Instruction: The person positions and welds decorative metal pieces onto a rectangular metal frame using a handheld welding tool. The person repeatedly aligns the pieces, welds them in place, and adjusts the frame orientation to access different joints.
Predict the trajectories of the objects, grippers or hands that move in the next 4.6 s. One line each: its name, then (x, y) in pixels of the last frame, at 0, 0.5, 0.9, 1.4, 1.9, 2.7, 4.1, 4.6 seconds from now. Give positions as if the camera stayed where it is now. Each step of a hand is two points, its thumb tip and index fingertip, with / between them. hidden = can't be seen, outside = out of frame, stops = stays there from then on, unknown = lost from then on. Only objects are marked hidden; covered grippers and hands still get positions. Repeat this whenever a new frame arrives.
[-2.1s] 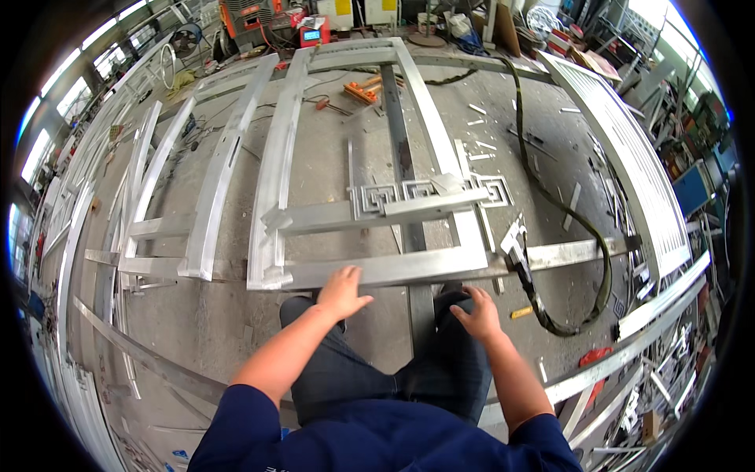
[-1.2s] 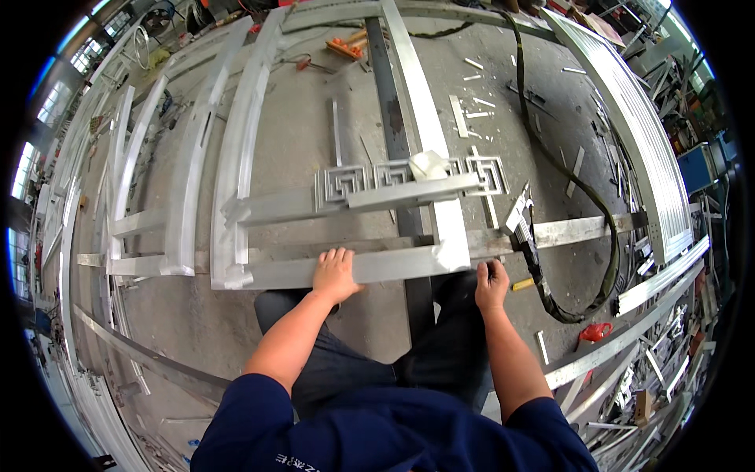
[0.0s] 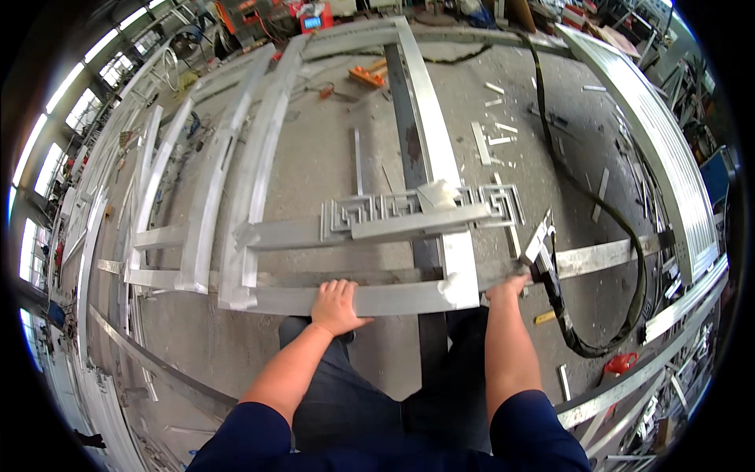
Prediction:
large rectangular aluminium frame: (346, 151) (353, 158) (329, 163) (328, 164) (345, 160) (331, 161) (335, 154) (324, 161)
right hand: (527, 270)/(512, 266) (525, 271)/(514, 263) (524, 267)/(512, 258) (526, 264)/(512, 256) (530, 268)/(511, 263) (471, 276)/(481, 277) (468, 269)/(470, 276) (474, 276)/(474, 281)

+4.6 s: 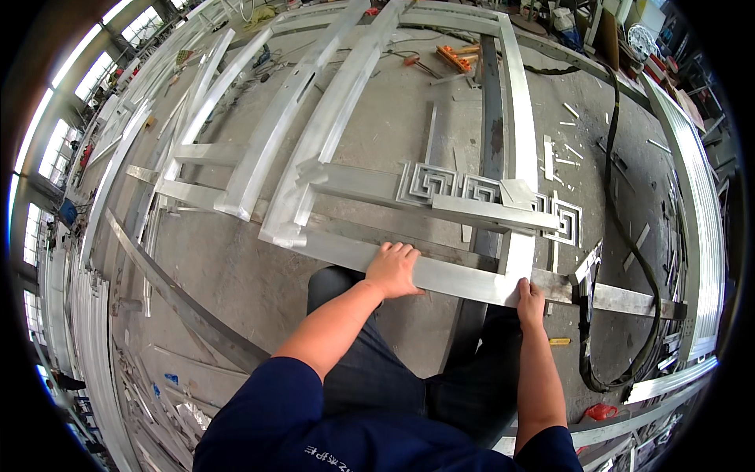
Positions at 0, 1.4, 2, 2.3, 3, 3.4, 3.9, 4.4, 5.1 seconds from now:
large rectangular aluminium frame: (425, 124) (430, 130) (439, 134) (440, 136) (443, 137) (444, 140) (447, 136) stops
short square aluminium tube piece: (518, 194) (518, 194) (518, 194) (518, 194) (518, 194) (518, 194) (518, 194) (554, 206) (551, 209)
left hand: (422, 292)/(417, 256) (464, 302)/(446, 267) (403, 295)/(385, 263) (416, 306)/(395, 275) (426, 310)/(408, 280) (424, 310)/(407, 278) (426, 307)/(410, 274) (554, 232)/(547, 186) (554, 220)/(544, 196)
right hand: (524, 279)/(520, 285) (537, 278)/(552, 272) (505, 273)/(511, 278) (520, 275)/(525, 288) (534, 278)/(535, 289) (531, 277)/(533, 290) (529, 278)/(529, 288) stops

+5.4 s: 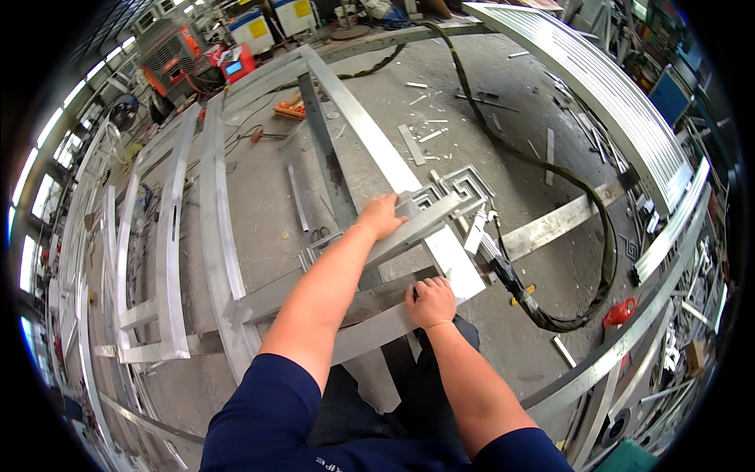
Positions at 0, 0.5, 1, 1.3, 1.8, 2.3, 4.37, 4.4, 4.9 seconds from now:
narrow aluminium bar: (413, 229) (413, 229) (413, 229) (413, 229) (413, 229) (413, 229) (405, 323) stops
short square aluminium tube piece: (405, 209) (406, 213) (348, 217) (300, 325) stops
short square aluminium tube piece: hidden hidden hidden hidden hidden (293, 316) (373, 290) (366, 285) (367, 293)
left hand: (405, 219)/(396, 198) (408, 228)/(400, 196) (361, 235)/(346, 212) (312, 333)/(298, 314) (291, 329)/(283, 319) (296, 323)/(293, 323) (360, 290)/(357, 289) (358, 288)/(356, 288) (346, 304)/(334, 302)
right hand: (411, 287)/(418, 295) (411, 286)/(419, 295) (412, 286)/(420, 293) (416, 282)/(424, 288) (417, 278)/(425, 285) (415, 279)/(424, 286) (427, 335)/(436, 317) stops

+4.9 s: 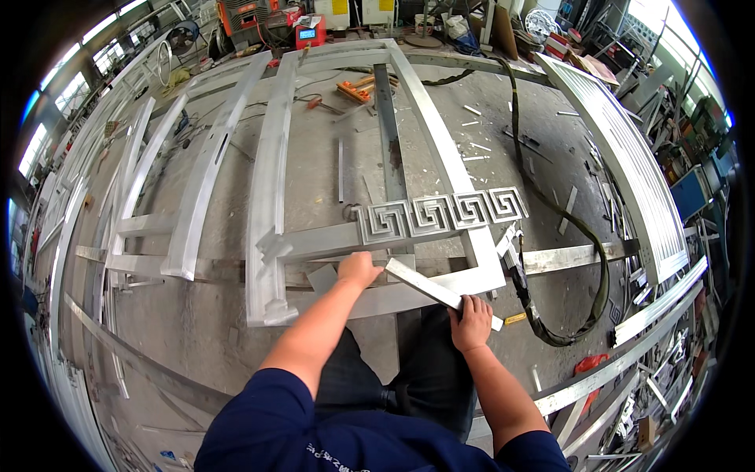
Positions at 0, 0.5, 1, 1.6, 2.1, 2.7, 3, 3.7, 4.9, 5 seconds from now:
narrow aluminium bar: (441, 293) (441, 292) (442, 292) (441, 289) (423, 280) (409, 271) (356, 270) stops
left hand: (380, 270)/(367, 265) (332, 290)/(335, 265) (330, 274)/(335, 262) (338, 289)/(323, 275) (352, 314)/(324, 282) (273, 267)/(246, 264) (269, 268)/(257, 280) (272, 268)/(259, 277) (263, 270)/(252, 280) (262, 271)/(252, 280)
right hand: (451, 310)/(464, 296) (451, 310)/(464, 296) (453, 309)/(465, 295) (453, 307)/(465, 293) (436, 307)/(449, 283) (441, 293)/(445, 272) (389, 279)/(386, 260) (398, 282)/(401, 266) (453, 312)/(462, 300) (452, 311)/(461, 300)

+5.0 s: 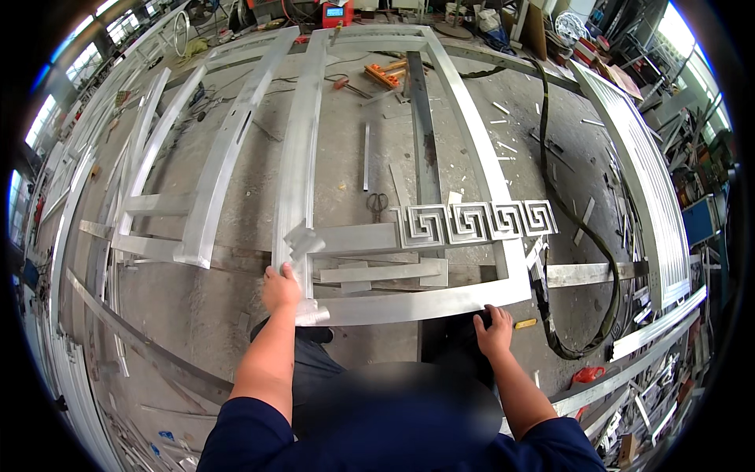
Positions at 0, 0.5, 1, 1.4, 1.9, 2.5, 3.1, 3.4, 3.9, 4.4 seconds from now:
handheld welding gun with hose: (537, 256) (537, 256) (537, 256) (539, 257) (546, 267) (554, 273) (603, 271) (645, 143) (440, 202) (365, 293)
left hand: (286, 265)/(273, 272) (285, 266)/(275, 273) (285, 265)/(276, 274) (284, 264)/(273, 272) (307, 249)/(269, 252) (278, 251)/(261, 255) (531, 365)/(534, 337) (555, 435)/(587, 402) (579, 411)/(594, 384) (405, 332)/(444, 376)
right hand: (477, 318)/(487, 308) (479, 317)/(487, 308) (482, 316)/(489, 306) (543, 270)/(555, 265) (546, 284)/(549, 267) (551, 302)/(561, 282) (601, 330)/(607, 287) (642, 227)/(631, 206) (440, 194)/(437, 240) (389, 291)/(361, 298)

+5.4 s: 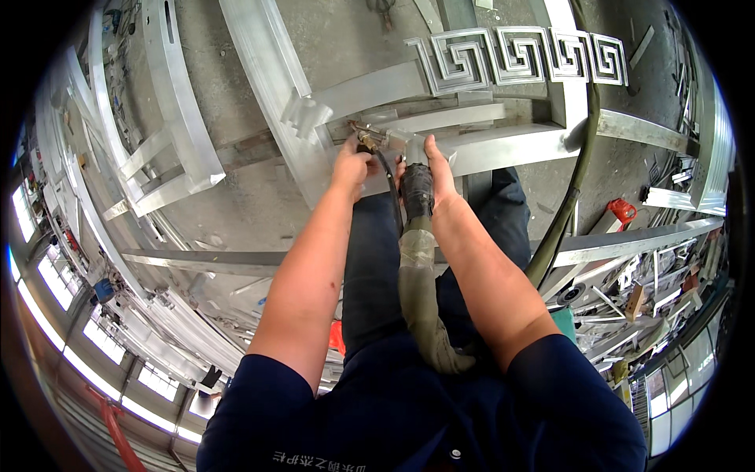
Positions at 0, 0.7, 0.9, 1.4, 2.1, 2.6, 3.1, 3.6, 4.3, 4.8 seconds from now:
handheld welding gun with hose: (405, 150) (391, 152) (389, 152) (386, 152) (386, 152) (388, 156) (388, 157) (390, 158) (396, 164) (396, 162)
left hand: (369, 155)/(358, 134) (400, 294)/(412, 307) (389, 289)/(405, 300) (392, 285)/(402, 302) (403, 294)/(410, 306) (415, 301)/(414, 312) (423, 307)/(416, 317) (430, 313)/(421, 322) (429, 314)/(423, 324) (413, 314)/(417, 323)
right hand: (434, 133)/(397, 157) (403, 135)/(375, 152) (402, 137)/(372, 151) (403, 143)/(371, 154) (402, 143)/(369, 152) (403, 145)/(368, 155) (402, 147)/(371, 160) (400, 146)/(368, 160) (406, 149)/(369, 166) (410, 141)/(379, 160)

